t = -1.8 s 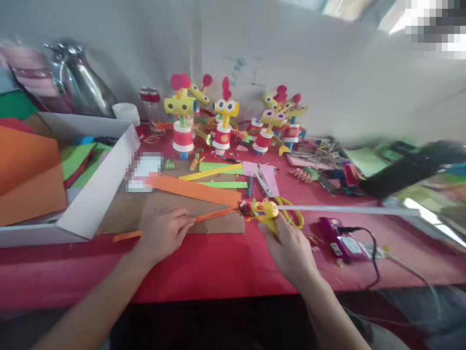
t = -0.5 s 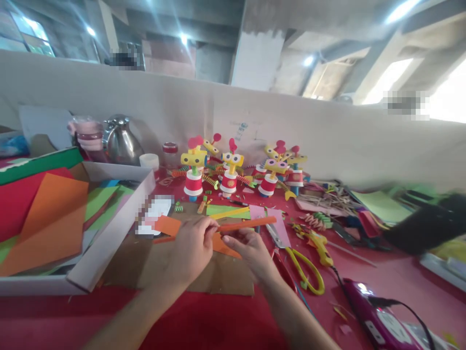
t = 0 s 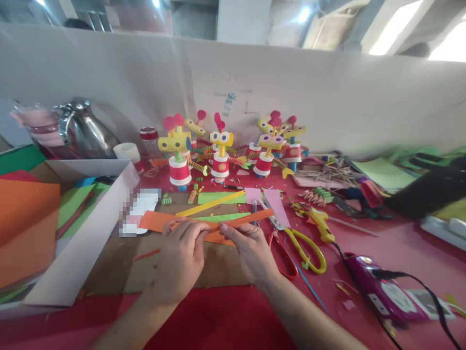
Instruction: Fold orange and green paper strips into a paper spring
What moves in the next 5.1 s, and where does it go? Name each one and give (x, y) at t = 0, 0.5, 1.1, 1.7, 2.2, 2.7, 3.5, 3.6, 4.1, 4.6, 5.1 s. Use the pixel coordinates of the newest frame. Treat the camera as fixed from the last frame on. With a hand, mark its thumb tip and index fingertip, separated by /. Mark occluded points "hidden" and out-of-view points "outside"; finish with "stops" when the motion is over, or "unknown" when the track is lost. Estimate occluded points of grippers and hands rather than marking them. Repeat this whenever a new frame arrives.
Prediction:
narrow orange paper strip: (210, 228) (190, 216) (231, 222) (215, 227) (220, 221) (237, 216) (200, 210) (201, 211) (195, 216) stops
wide orange paper strip: (182, 225) (182, 225) (182, 225) (182, 225) (182, 225) (182, 225) (182, 225) (195, 232) (186, 246) (168, 256) (181, 244)
left hand: (204, 229)/(211, 231) (185, 220)/(195, 218) (226, 244)/(228, 245) (206, 223)/(206, 226) (199, 218)/(202, 223) (179, 208)/(176, 215) (169, 207)/(156, 196) (169, 207)/(155, 194) (200, 247)/(210, 251) (195, 263)/(207, 256) (203, 268)/(214, 270)
right hand: (224, 225)/(223, 226) (267, 201)/(270, 200) (234, 219)/(232, 216) (230, 223)/(233, 223) (234, 219)/(231, 217) (239, 214)/(244, 215) (236, 225)/(236, 218) (231, 234)/(229, 225) (245, 233)/(241, 234) (230, 253)/(221, 248) (229, 254)/(231, 265)

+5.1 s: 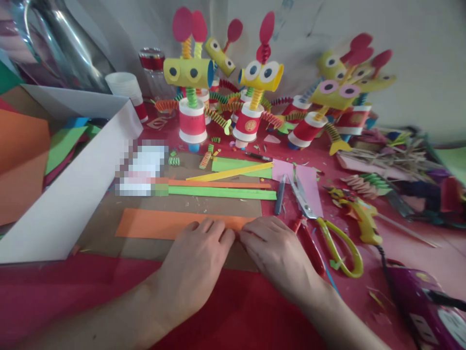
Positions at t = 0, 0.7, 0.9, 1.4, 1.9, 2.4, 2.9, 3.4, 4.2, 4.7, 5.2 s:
wide orange paper strip: (186, 224) (195, 225) (195, 224) (190, 223) (191, 222) (189, 226) (192, 231) (187, 231) (183, 236) (189, 236) (189, 241)
left hand: (210, 247)/(223, 251) (217, 232)/(213, 240) (218, 231)/(210, 240) (218, 230)/(210, 236) (219, 230)/(211, 233) (210, 227)/(208, 234) (174, 230)/(166, 240) (135, 231)/(132, 241) (128, 247)/(166, 225) (161, 271)/(169, 235) (164, 272)/(169, 236)
right hand: (245, 237)/(245, 248) (256, 231)/(256, 239) (256, 231)/(257, 237) (258, 230)/(257, 233) (265, 229)/(261, 234) (223, 262)/(217, 239) (207, 270)/(211, 237) (207, 270)/(210, 237) (208, 268)/(207, 237) (208, 268)/(212, 236) (251, 259)/(252, 231)

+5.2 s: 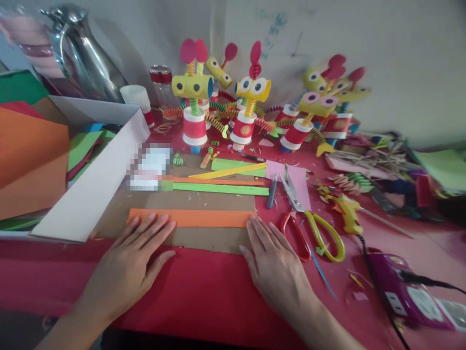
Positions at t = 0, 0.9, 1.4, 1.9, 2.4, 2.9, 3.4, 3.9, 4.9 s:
wide orange paper strip: (194, 218) (189, 220) (187, 217) (188, 216) (184, 218) (182, 219) (182, 218) (185, 218) (192, 220)
left hand: (170, 254)/(176, 223) (220, 259)/(230, 233) (223, 219)/(233, 211) (223, 219)/(235, 217) (227, 222)/(237, 221) (226, 223)/(238, 221) (227, 224)/(230, 229) (212, 224)/(222, 224) (157, 217)/(177, 214)
right hand: (247, 245)/(248, 221) (256, 240)/(254, 224) (251, 220)/(246, 219) (253, 220)/(246, 219) (255, 223)/(245, 227) (258, 227)/(249, 225) (231, 251)/(231, 218) stops

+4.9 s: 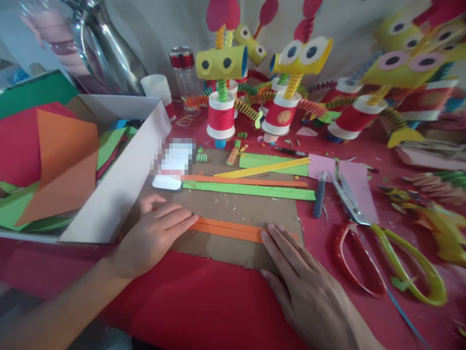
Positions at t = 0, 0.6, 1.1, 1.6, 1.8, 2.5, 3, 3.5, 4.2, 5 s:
wide orange paper strip: (218, 227) (220, 228) (217, 227) (214, 229) (212, 227) (214, 228) (214, 227) (214, 230) (214, 232) (214, 239)
left hand: (180, 222)/(202, 220) (158, 219)/(180, 213) (143, 221)/(160, 212) (180, 250)/(197, 226) (260, 281)/(257, 231) (241, 242)/(247, 237) (257, 231)/(262, 232) (267, 245)/(271, 242) (265, 254)/(269, 252) (268, 234)/(267, 241)
right hand: (269, 266)/(265, 233) (267, 269)/(266, 232) (268, 270)/(264, 234) (267, 268)/(263, 234) (266, 268)/(261, 235) (282, 258)/(270, 234) (294, 240)/(286, 238) (308, 248)/(289, 249) (311, 257)/(295, 258) (296, 237)/(293, 236)

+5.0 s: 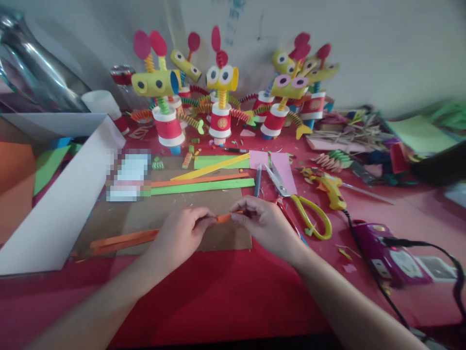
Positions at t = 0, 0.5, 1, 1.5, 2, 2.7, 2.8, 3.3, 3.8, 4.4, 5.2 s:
wide orange paper strip: (169, 232) (159, 227) (168, 227) (174, 229) (185, 229) (189, 223) (186, 223) (182, 225) (182, 226) (182, 228) (179, 224)
left hand: (214, 218)/(216, 225) (205, 211)/(206, 219) (210, 217)/(213, 224) (207, 219)/(209, 227) (198, 230)/(202, 223) (150, 230)/(153, 228) (138, 230)/(142, 231) (124, 235)/(125, 233) (122, 235)/(140, 225) (103, 249)/(148, 230) (152, 236)/(159, 234)
right hand: (234, 215)/(232, 215) (221, 211)/(222, 205) (222, 215)/(215, 217) (225, 217)/(219, 225) (222, 220)/(225, 231) (231, 213)/(237, 225) (230, 214)/(236, 226) (223, 214)/(218, 212) (221, 216)/(210, 212) (230, 218)/(207, 217) (222, 225)/(211, 229)

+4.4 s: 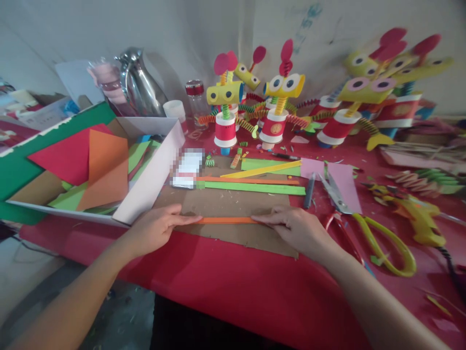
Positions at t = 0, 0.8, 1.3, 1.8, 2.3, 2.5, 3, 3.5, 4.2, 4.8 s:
wide orange paper strip: (229, 220) (227, 216) (227, 216) (226, 216) (228, 217) (227, 217) (227, 217) (229, 217) (227, 212) (222, 212)
left hand: (169, 221)/(200, 215) (205, 220)/(209, 221) (202, 218)/(217, 216) (204, 223)/(214, 217) (202, 219)/(214, 215) (212, 216)/(216, 218) (212, 216)/(216, 217) (186, 217)/(189, 222) (227, 210)/(241, 194) (235, 211)/(259, 207)
right hand: (276, 221)/(252, 216) (268, 227)/(255, 228) (255, 226)/(226, 215) (252, 227)/(226, 216) (230, 216)/(231, 215) (231, 217)/(227, 217) (228, 215)/(225, 221) (232, 214)/(228, 219) (250, 207)/(245, 208) (287, 199)/(285, 200)

